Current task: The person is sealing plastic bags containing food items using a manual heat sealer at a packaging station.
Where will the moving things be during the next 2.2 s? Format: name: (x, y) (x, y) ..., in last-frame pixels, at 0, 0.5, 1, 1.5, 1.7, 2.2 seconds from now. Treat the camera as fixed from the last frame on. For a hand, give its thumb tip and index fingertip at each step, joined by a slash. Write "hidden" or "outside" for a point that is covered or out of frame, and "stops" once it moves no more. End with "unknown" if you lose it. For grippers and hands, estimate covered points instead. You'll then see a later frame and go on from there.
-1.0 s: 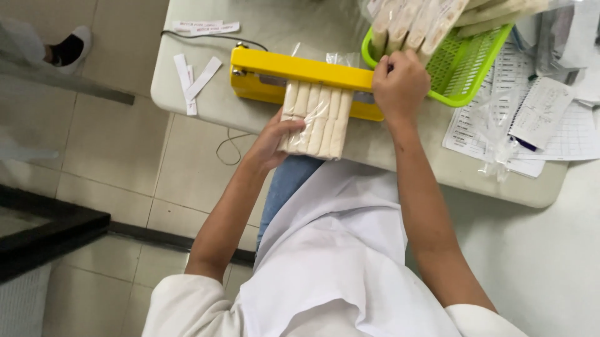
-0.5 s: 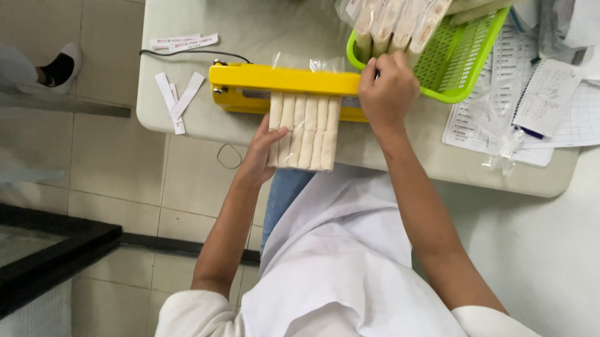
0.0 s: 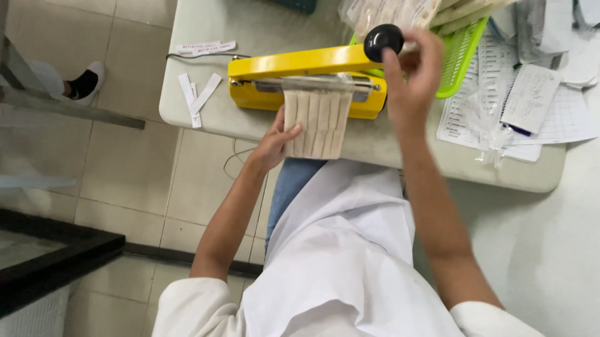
clear plastic bag of spring rolls: (317, 120) (350, 133) (352, 132) (359, 134) stops
white paper label strip: (206, 93) (206, 93) (210, 88) (218, 93) (228, 102) (231, 116)
left hand: (299, 129)/(296, 103) (329, 147)/(330, 123) (203, 101)/(202, 101) (218, 106)/(210, 105) (245, 135)/(224, 113) (223, 131)/(226, 125)
right hand: (386, 61)/(397, 57) (361, 139)/(367, 128) (377, 134)/(377, 128) (386, 132)/(390, 127) stops

